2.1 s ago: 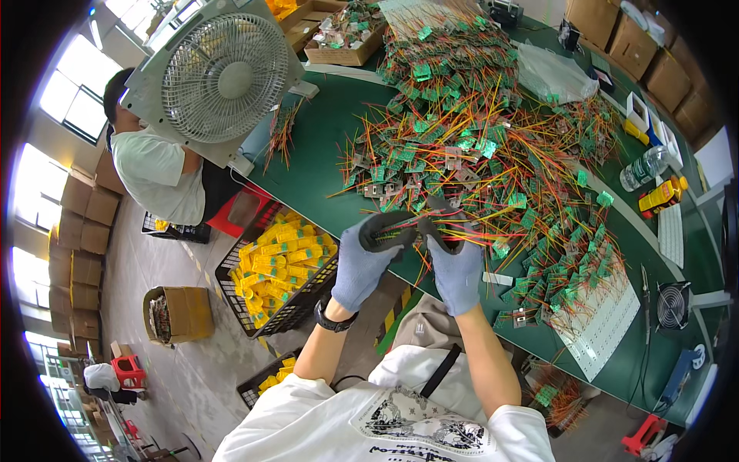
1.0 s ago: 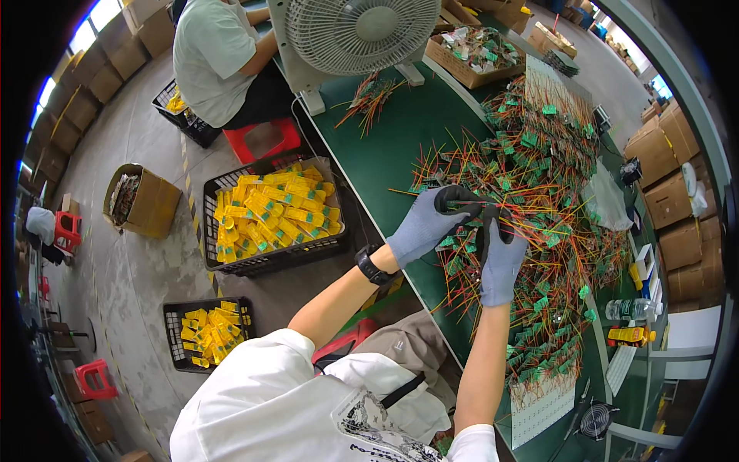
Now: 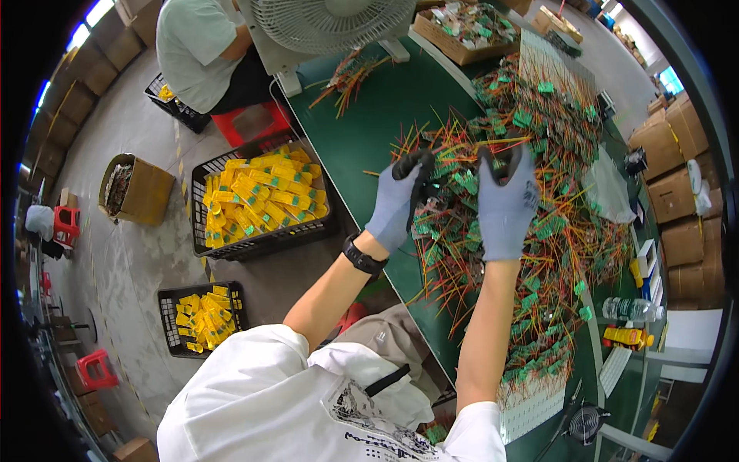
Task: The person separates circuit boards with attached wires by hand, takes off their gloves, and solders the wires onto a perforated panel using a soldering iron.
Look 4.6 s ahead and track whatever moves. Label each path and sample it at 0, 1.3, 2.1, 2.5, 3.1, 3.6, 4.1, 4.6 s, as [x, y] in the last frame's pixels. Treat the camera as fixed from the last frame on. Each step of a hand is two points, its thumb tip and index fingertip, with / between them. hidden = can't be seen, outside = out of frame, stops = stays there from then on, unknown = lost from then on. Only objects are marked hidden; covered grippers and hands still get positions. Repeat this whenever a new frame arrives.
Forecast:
stack of wired circuit board strips: [348, 76] [348, 76] [366, 73] [385, 107] [439, 119] stops
strip of wired circuit boards: [456, 155] [473, 137] hidden hidden hidden hidden hidden hidden
strip of wired circuit boards: hidden hidden hidden hidden [475, 138] [466, 135] [471, 125] [447, 120]
left hand: [428, 162]/[433, 158] [461, 141]/[460, 128] [363, 89]/[351, 68] [371, 109]/[362, 99] [435, 157]/[461, 130] [450, 140]/[452, 131] [455, 126]/[459, 116] [446, 127]/[445, 113]
right hand: [483, 156]/[505, 150] [479, 137]/[485, 140] [517, 145]/[521, 150] [485, 147]/[492, 151] [491, 132]/[483, 140] [484, 136]/[498, 130] [496, 140]/[497, 132] [499, 137]/[507, 139]

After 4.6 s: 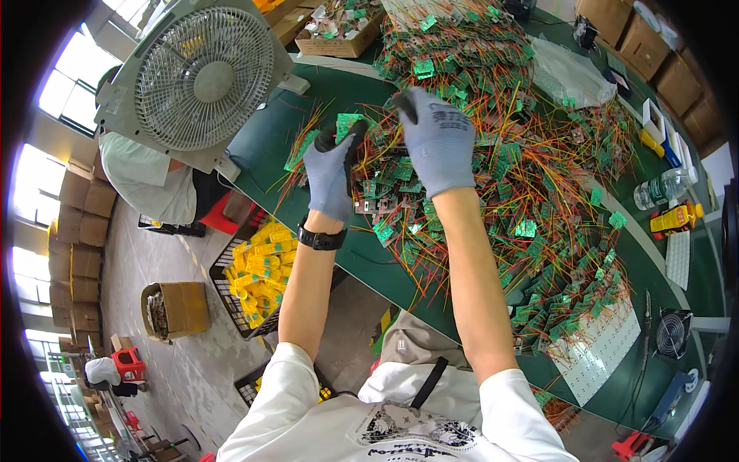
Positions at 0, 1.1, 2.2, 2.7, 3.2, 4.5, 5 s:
strip of wired circuit boards: [350, 125] [375, 86] [366, 129] hidden hidden hidden hidden
left hand: [351, 133]/[346, 120] [356, 105]/[357, 98] [360, 140]/[364, 131] [380, 140]/[364, 118] [301, 183]/[296, 171] [340, 157]/[346, 156] [353, 159]/[360, 153]
right hand: [396, 109]/[408, 104] [389, 111]/[399, 122] [372, 127]/[388, 125] [411, 108]/[448, 86] [365, 114]/[379, 141] [392, 104]/[420, 92] [359, 150]/[377, 143]

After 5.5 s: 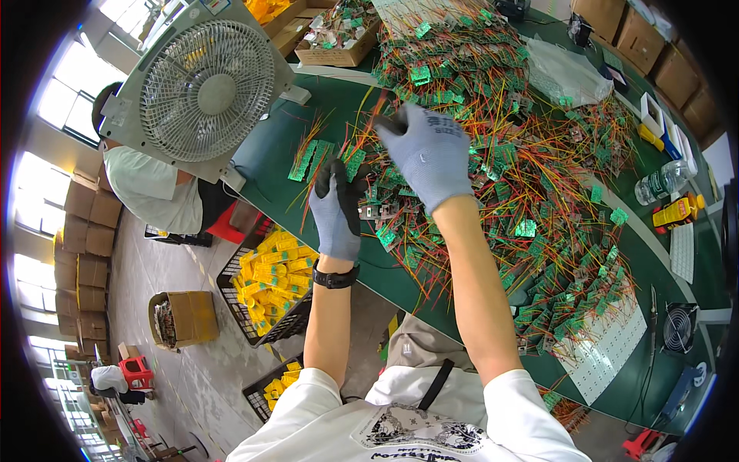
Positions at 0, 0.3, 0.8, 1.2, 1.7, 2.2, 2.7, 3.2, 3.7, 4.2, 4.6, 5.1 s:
stack of wired circuit board strips: [308, 161] [308, 161] [318, 153] [324, 154] [321, 158] [317, 164] [308, 175] stops
strip of wired circuit boards: hidden hidden hidden hidden [295, 152] [323, 161] [347, 148] [358, 136] [362, 132] [370, 126] [368, 132] [365, 132]
left hand: [335, 163]/[343, 157] [354, 158]/[358, 146] [318, 169]/[303, 156] [323, 165]/[314, 156] [319, 168]/[308, 149] [323, 164]/[322, 154] [345, 151]/[345, 142] [366, 133]/[367, 123] [367, 149]/[355, 116] [356, 136]/[356, 123] [364, 136]/[368, 130] [366, 135]/[368, 126]
right hand: [378, 126]/[408, 117] [361, 151]/[378, 138] [402, 102]/[429, 98] [382, 115]/[398, 122] [321, 149]/[342, 165] [338, 157]/[343, 150] [361, 146]/[376, 142] [391, 124]/[418, 102] [371, 141]/[392, 145] [374, 123]/[392, 130] [373, 132]/[391, 125] [377, 133]/[389, 111]

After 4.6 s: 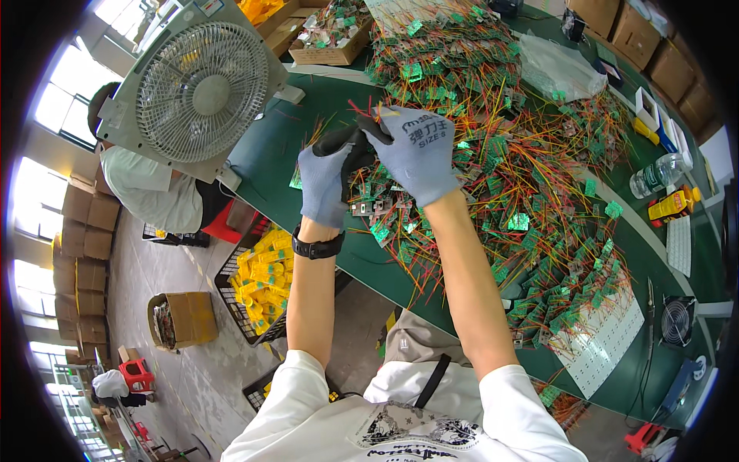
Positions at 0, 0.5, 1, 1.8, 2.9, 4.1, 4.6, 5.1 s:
stack of wired circuit board strips: [297, 177] [297, 177] [297, 177] [344, 159] [349, 143] hidden hidden hidden
heap of wired circuit boards: [462, 185] [462, 185] [462, 185] [462, 185] [462, 185] [462, 185] [462, 185] [456, 169]
left hand: [355, 134]/[358, 128] [356, 132]/[358, 123] [300, 170]/[282, 157] [338, 165]/[344, 159] [345, 149]/[340, 138] [345, 139]/[338, 123] [361, 212]/[368, 190] [500, 277]/[515, 242]
right hand: [364, 129]/[381, 123] [367, 130]/[378, 109] [404, 92]/[434, 79] [358, 139]/[376, 137] [358, 139]/[375, 139] [385, 113]/[415, 89] [406, 138]/[409, 79] [535, 172]/[559, 157]

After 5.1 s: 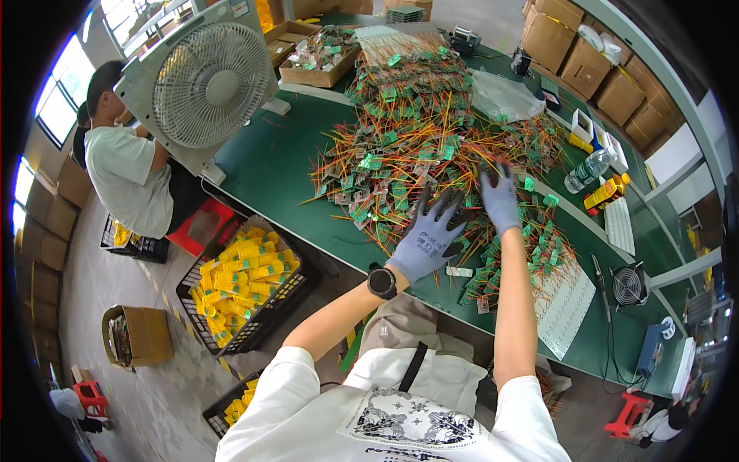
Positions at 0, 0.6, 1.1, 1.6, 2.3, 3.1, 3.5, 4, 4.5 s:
heap of wired circuit boards: [416, 173] [391, 174] [362, 163] stops
grey work gloves: hidden hidden hidden hidden hidden hidden [365, 297] [341, 297] [349, 279]
left hand: [459, 252]/[468, 220] [405, 240]/[412, 215] [350, 220]/[349, 196] [338, 216]/[339, 194] [381, 270]/[377, 242] [326, 335]/[332, 319] [330, 383]/[336, 367] [340, 304]/[342, 300] [329, 289]/[331, 291]
right hand: [480, 171]/[498, 161] [436, 177]/[458, 164] [374, 170]/[404, 153] [426, 219]/[451, 194] [431, 284]/[445, 265] [327, 290]/[333, 299] [359, 278]/[361, 282] [337, 290]/[335, 299] [332, 298]/[323, 296]

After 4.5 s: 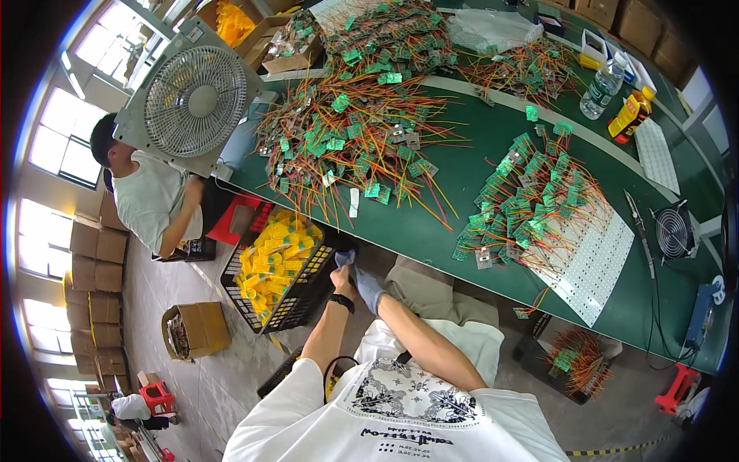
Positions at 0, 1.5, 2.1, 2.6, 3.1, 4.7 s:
grey work gloves: [345, 259] hidden outside hidden hidden hidden
right hand: [330, 281]/[324, 281] [368, 293]/[352, 297] [378, 287]/[363, 293] [394, 330]/[392, 335] [396, 327]/[397, 326] [602, 68]/[599, 97]

